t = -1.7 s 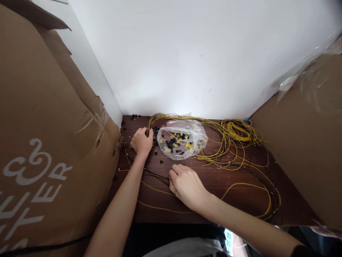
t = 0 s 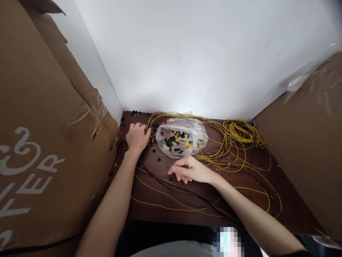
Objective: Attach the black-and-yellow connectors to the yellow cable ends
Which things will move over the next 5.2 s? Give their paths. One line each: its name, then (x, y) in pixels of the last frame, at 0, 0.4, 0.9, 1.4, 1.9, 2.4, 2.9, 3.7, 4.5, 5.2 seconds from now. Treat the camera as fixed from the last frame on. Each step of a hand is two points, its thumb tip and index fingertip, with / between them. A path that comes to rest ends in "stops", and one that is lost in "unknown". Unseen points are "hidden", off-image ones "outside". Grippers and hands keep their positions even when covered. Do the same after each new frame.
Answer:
thin black cable: (187, 191) (187, 191) (187, 191) (187, 191) (187, 191) (195, 185) (192, 184) (195, 185) (187, 174) (192, 176)
left hand: (150, 129)/(148, 132) (150, 128)/(146, 122) (159, 127)/(160, 119) (165, 143)/(168, 142) (157, 198)/(160, 175) (135, 166)/(135, 160) (135, 157)/(133, 150) (134, 149)/(136, 148) (159, 141)/(156, 132) (170, 159)/(168, 151)
right hand: (172, 171)/(169, 177) (166, 188)/(166, 179) (201, 171)/(194, 168) (220, 224)/(211, 200) (233, 205)/(228, 204) (220, 197)/(215, 194) (210, 203)/(203, 198) (216, 198)/(211, 193) (173, 168)/(170, 166) (180, 164)/(175, 164)

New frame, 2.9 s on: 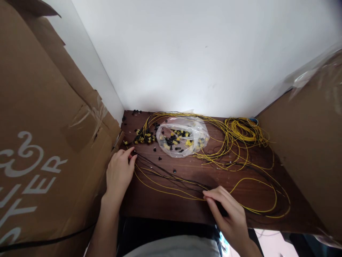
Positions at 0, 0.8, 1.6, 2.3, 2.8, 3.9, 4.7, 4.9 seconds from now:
thin black cable: (192, 183) (195, 183) (188, 172) (194, 174) (195, 174) (224, 161) (224, 145) (222, 144)
left hand: (136, 156)/(134, 149) (134, 149)/(137, 147) (158, 142)/(155, 133) (170, 159)/(168, 151) (159, 156)/(157, 153) (185, 148)/(194, 150) (184, 131)/(179, 149) (195, 137)/(187, 156)
right hand: (210, 202)/(203, 197) (216, 197)/(210, 192) (173, 168)/(170, 165) (180, 164)/(175, 163) (183, 162)/(178, 162) (206, 165)/(201, 168) (208, 162)/(203, 166) (201, 163)/(197, 170)

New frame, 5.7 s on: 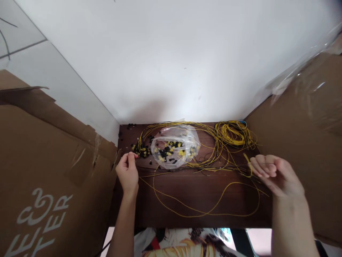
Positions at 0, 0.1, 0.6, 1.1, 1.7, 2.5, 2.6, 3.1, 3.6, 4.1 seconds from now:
thin black cable: (195, 171) (195, 171) (195, 174) (193, 182) (168, 178) (175, 180) (176, 179) (175, 177) (189, 177) (208, 169)
loose yellow cable: (249, 166) (243, 173) (235, 183) stops
left hand: (132, 153)/(138, 157) (129, 154)/(135, 157) (122, 154)/(125, 153) (130, 151)/(135, 155) (150, 152)/(152, 163) (150, 175)/(153, 172) (147, 175)/(151, 172) (149, 171)/(155, 166) (173, 172)/(180, 175) (170, 165)/(166, 176)
right hand: (275, 160)/(273, 175) (265, 165)/(261, 172) (241, 180)/(240, 181) (236, 174)/(233, 172) (175, 186)/(171, 185) (191, 183)/(185, 184) (191, 183)/(185, 184) (188, 179)/(183, 181) (204, 180)/(201, 187) (262, 152)/(255, 162)

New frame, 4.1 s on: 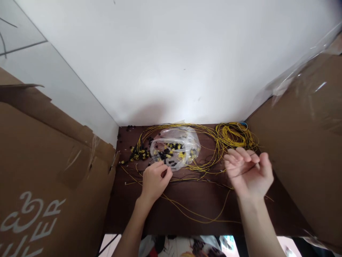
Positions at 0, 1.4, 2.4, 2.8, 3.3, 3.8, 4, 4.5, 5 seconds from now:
thin black cable: (208, 171) (201, 165) (208, 168) (209, 169) (209, 169) (209, 169) (209, 169) (209, 169) (211, 167)
left hand: (169, 167)/(165, 179) (160, 155)/(163, 156) (174, 148)/(176, 147) (174, 149)/(176, 148) (173, 151)/(176, 149) (173, 152)/(177, 150) (174, 151)/(177, 149) (173, 149)/(177, 146) (176, 148)/(180, 144)
right hand: (265, 153)/(258, 164) (188, 149)/(194, 133) (185, 152)/(183, 156) (185, 152)/(183, 155) (185, 152)/(184, 156) (185, 153)/(185, 156) (185, 153)/(185, 156) (185, 153)/(185, 156) (188, 150)/(186, 152)

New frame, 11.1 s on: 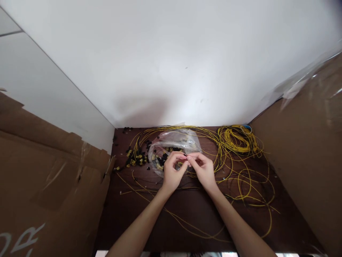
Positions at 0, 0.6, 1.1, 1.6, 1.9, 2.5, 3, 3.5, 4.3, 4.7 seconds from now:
thin black cable: (216, 178) (216, 174) (216, 178) (216, 186) (218, 186) (216, 189) (216, 189) (217, 191) (221, 190) (220, 190)
small black connector: (186, 156) (186, 156) (187, 158) (184, 159) (182, 157) (185, 160) (183, 160) (185, 166) (190, 164) (189, 165)
left hand: (188, 162)/(187, 160) (187, 162)/(186, 161) (188, 163)/(187, 161) (184, 161)/(183, 158) (183, 160)/(183, 155) (184, 162)/(186, 158) (182, 161)/(184, 158) (187, 169)/(186, 166) (124, 150)/(106, 144) (124, 148)/(115, 143)
right hand: (188, 158)/(187, 158) (188, 158)/(186, 159) (189, 159)/(187, 160) (186, 164)/(185, 164) (189, 162)/(188, 162) (188, 163)/(186, 164) (188, 163)/(187, 162) (186, 167)/(186, 164) (192, 163)/(192, 161) (191, 164)/(191, 162)

